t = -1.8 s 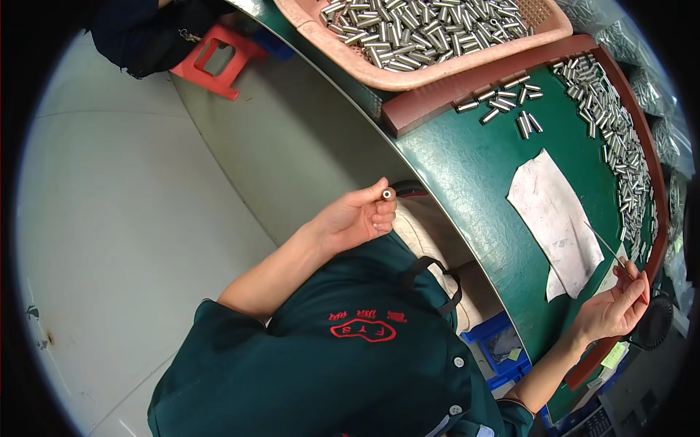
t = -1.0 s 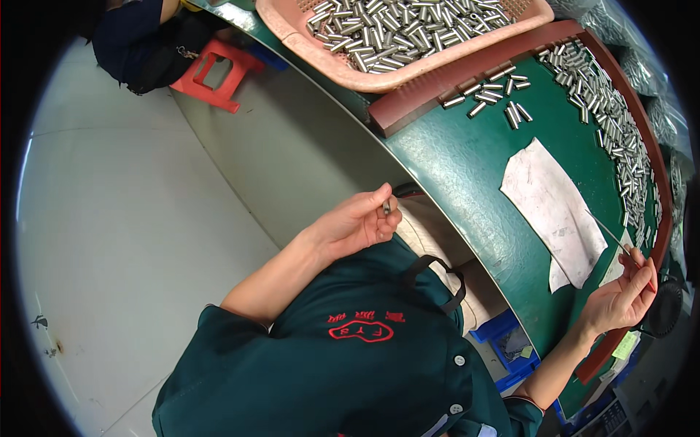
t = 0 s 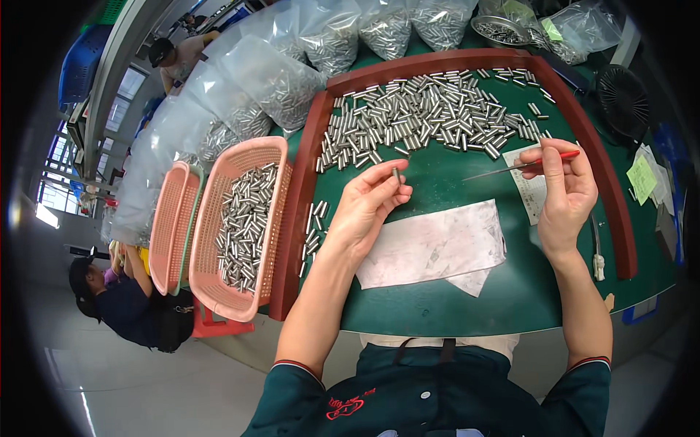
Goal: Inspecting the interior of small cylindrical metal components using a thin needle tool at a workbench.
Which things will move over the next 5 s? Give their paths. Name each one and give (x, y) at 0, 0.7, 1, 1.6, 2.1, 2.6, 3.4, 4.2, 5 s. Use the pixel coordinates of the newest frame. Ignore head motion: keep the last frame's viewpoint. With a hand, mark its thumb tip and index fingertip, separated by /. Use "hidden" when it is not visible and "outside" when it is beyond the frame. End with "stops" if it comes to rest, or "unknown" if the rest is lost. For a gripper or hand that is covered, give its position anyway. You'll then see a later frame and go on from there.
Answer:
red-handled needle tool: (525, 165) (511, 176) (507, 182) (505, 196) (504, 194) (501, 202) hidden (496, 202) (504, 197)
small metal cylinder: (397, 175) (402, 183) (404, 183) (402, 180) (383, 173) (275, 175) hidden hidden hidden
small metal cylinder: hidden hidden hidden hidden hidden hidden hidden (383, 164) (407, 176)
left hand: (396, 179)/(402, 165) (405, 190)/(406, 175) (407, 192)/(403, 172) (395, 182)/(392, 167) (377, 177)/(372, 162) (274, 181)/(268, 172) (359, 168)/(354, 165) (379, 163)/(383, 151) (399, 169)/(393, 172)
right hand: (545, 151)/(539, 142) (531, 167)/(527, 159) (523, 176)/(520, 164) (507, 190)/(514, 181) (501, 191)/(508, 186) (494, 198)/(503, 192) unknown

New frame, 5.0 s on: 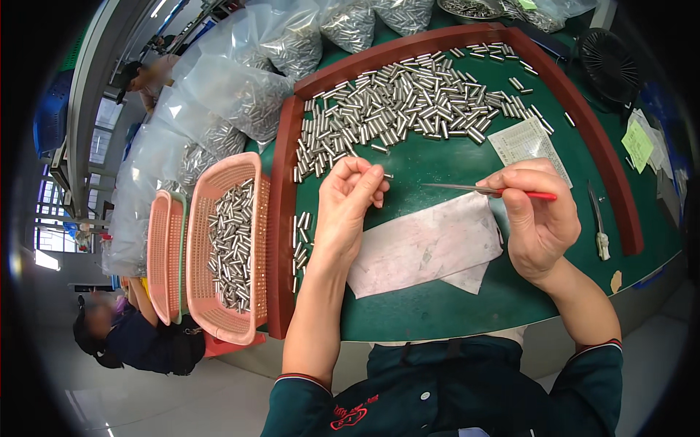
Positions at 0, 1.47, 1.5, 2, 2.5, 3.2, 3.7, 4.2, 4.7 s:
red-handled needle tool: (492, 191) (461, 221) (460, 217) (467, 217) (453, 214) (459, 223) (450, 252) (478, 204) (465, 199)
small metal cylinder: (386, 176) (418, 184) (416, 183) (412, 182) (397, 179) (418, 184) (389, 169) (405, 176) (401, 177)
left hand: (377, 169)/(371, 173) (412, 192)/(404, 185) (410, 191)/(402, 184) (405, 188)/(397, 182) (404, 187)/(390, 179) (413, 191)/(405, 183) (391, 178)/(384, 176) (401, 183)/(397, 175) (402, 185)/(396, 178)
right hand: (488, 192)/(503, 178) (450, 241)/(466, 228) (451, 238)/(465, 225) (460, 238)/(474, 221) (454, 247)/(462, 232) (446, 248)/(464, 227) (447, 279)/(460, 254) (481, 224)/(497, 203) (468, 218)/(486, 201)

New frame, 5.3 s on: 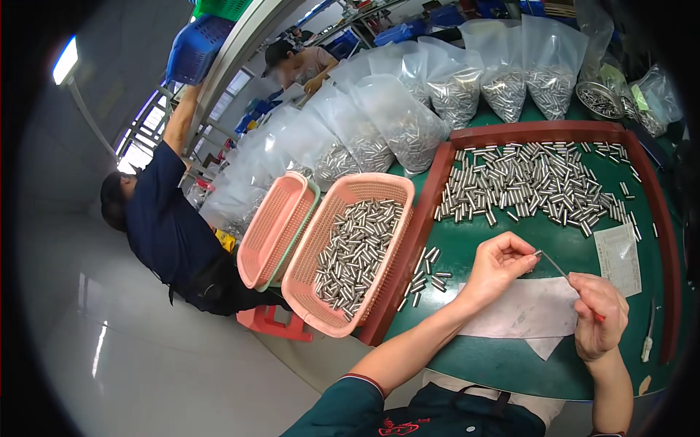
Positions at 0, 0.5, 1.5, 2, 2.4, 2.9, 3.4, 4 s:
red-handled needle tool: (573, 285) (564, 279) (560, 280) (564, 280) (560, 295) (571, 283) (574, 280) (575, 291)
small metal cylinder: (537, 255) (533, 249) (511, 234) (520, 246) (531, 256) (518, 252) (528, 261) (532, 266)
left hand: (530, 259)/(528, 252) (527, 254)/(524, 249) (509, 239)/(506, 235) (516, 249)/(513, 246) (526, 261)/(523, 254) (519, 258)/(518, 246) (524, 266)/(524, 258) (525, 269)/(528, 262)
right hand: (573, 302)/(585, 291) (571, 298)/(575, 286) (570, 296)/(574, 289) (563, 291)/(571, 284) (552, 306)/(565, 297) (567, 294)/(578, 288) (567, 287)/(578, 281) (562, 296)/(579, 288)

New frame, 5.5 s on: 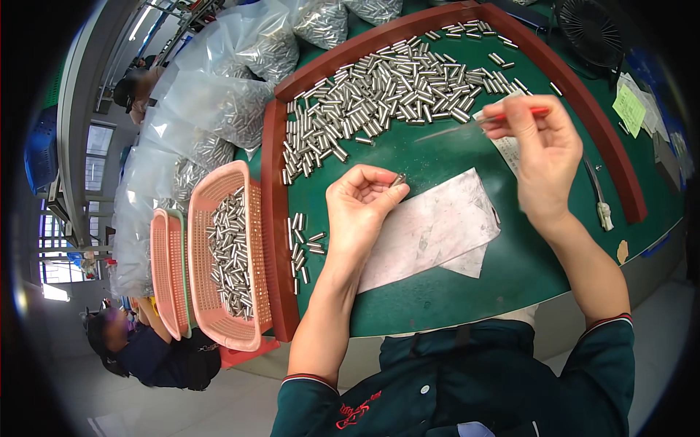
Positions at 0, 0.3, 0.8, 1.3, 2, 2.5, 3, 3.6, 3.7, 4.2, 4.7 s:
red-handled needle tool: (483, 122) (471, 141) (492, 123) (478, 151) (450, 176) (474, 185) (467, 186) (468, 192) (466, 191) (477, 162) (476, 160)
small metal cylinder: (398, 180) (397, 177) (395, 179) (398, 171) (390, 167) (337, 227) (339, 239) (335, 339) (333, 359) (347, 336) (351, 335)
left hand: (401, 188)/(391, 179) (400, 185)/(390, 178) (400, 186)/(391, 179) (396, 178)/(395, 172) (388, 173)/(388, 167) (329, 231)/(326, 225) (340, 239)/(331, 243) (312, 326)/(329, 331) (310, 346)/(335, 357) (335, 335)/(348, 344) (338, 331)/(352, 344)
right hand: (504, 106)/(499, 109) (494, 120)/(490, 122) (512, 112)/(510, 110) (495, 139)/(496, 134) (449, 207)/(459, 181) (467, 194)/(486, 175) (462, 190)/(473, 174) (479, 190)/(477, 173) (491, 187)/(483, 170) (515, 153)/(507, 143) unknown

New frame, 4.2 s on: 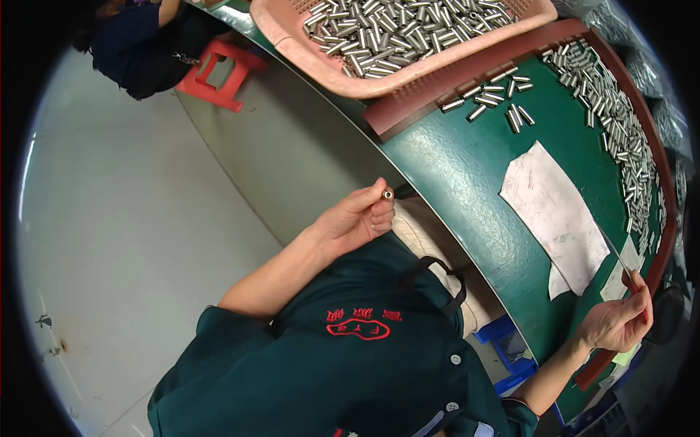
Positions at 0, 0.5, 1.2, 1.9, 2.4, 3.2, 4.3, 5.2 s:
red-handled needle tool: (626, 269) (627, 268) (628, 266) (632, 272) (633, 291) (634, 282) (635, 288) (639, 269)
small metal cylinder: (388, 194) (392, 197) (391, 197) (393, 201) (606, 254) hidden (599, 161) (598, 174)
left hand: (377, 178)/(379, 202) (383, 179)/(380, 205) (382, 179)/(382, 204) (383, 188)/(385, 210) (602, 249)/(606, 238) (595, 249)/(603, 246) (600, 139)/(598, 156) (602, 150)/(598, 170)

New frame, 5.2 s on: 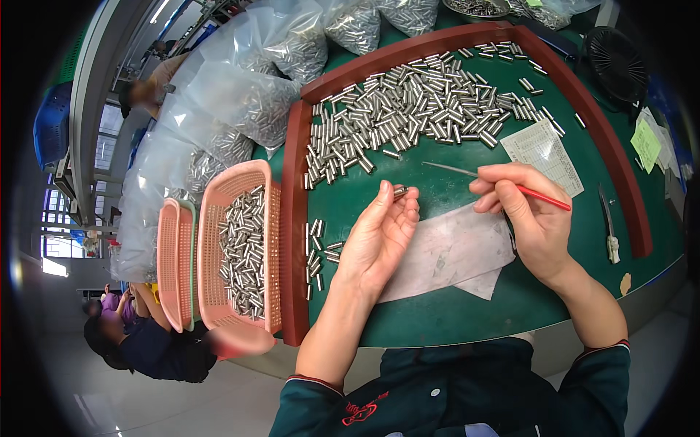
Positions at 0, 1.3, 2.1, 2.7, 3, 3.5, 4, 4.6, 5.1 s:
red-handled needle tool: (500, 182) hidden (509, 176) (503, 184) (506, 186) (506, 189) (505, 188) (496, 220) (482, 220)
small metal cylinder: (392, 154) (392, 154) (392, 154) (392, 154) (392, 154) (391, 153) (389, 173) (405, 179) (413, 187)
left hand: (376, 183)/(397, 189) (377, 176)/(394, 193) (396, 188)/(412, 175) (235, 212)/(225, 209) (373, 153)/(374, 149) (381, 155)/(381, 148) (383, 174)/(388, 157) (400, 179)/(402, 166) (408, 185)/(406, 174)

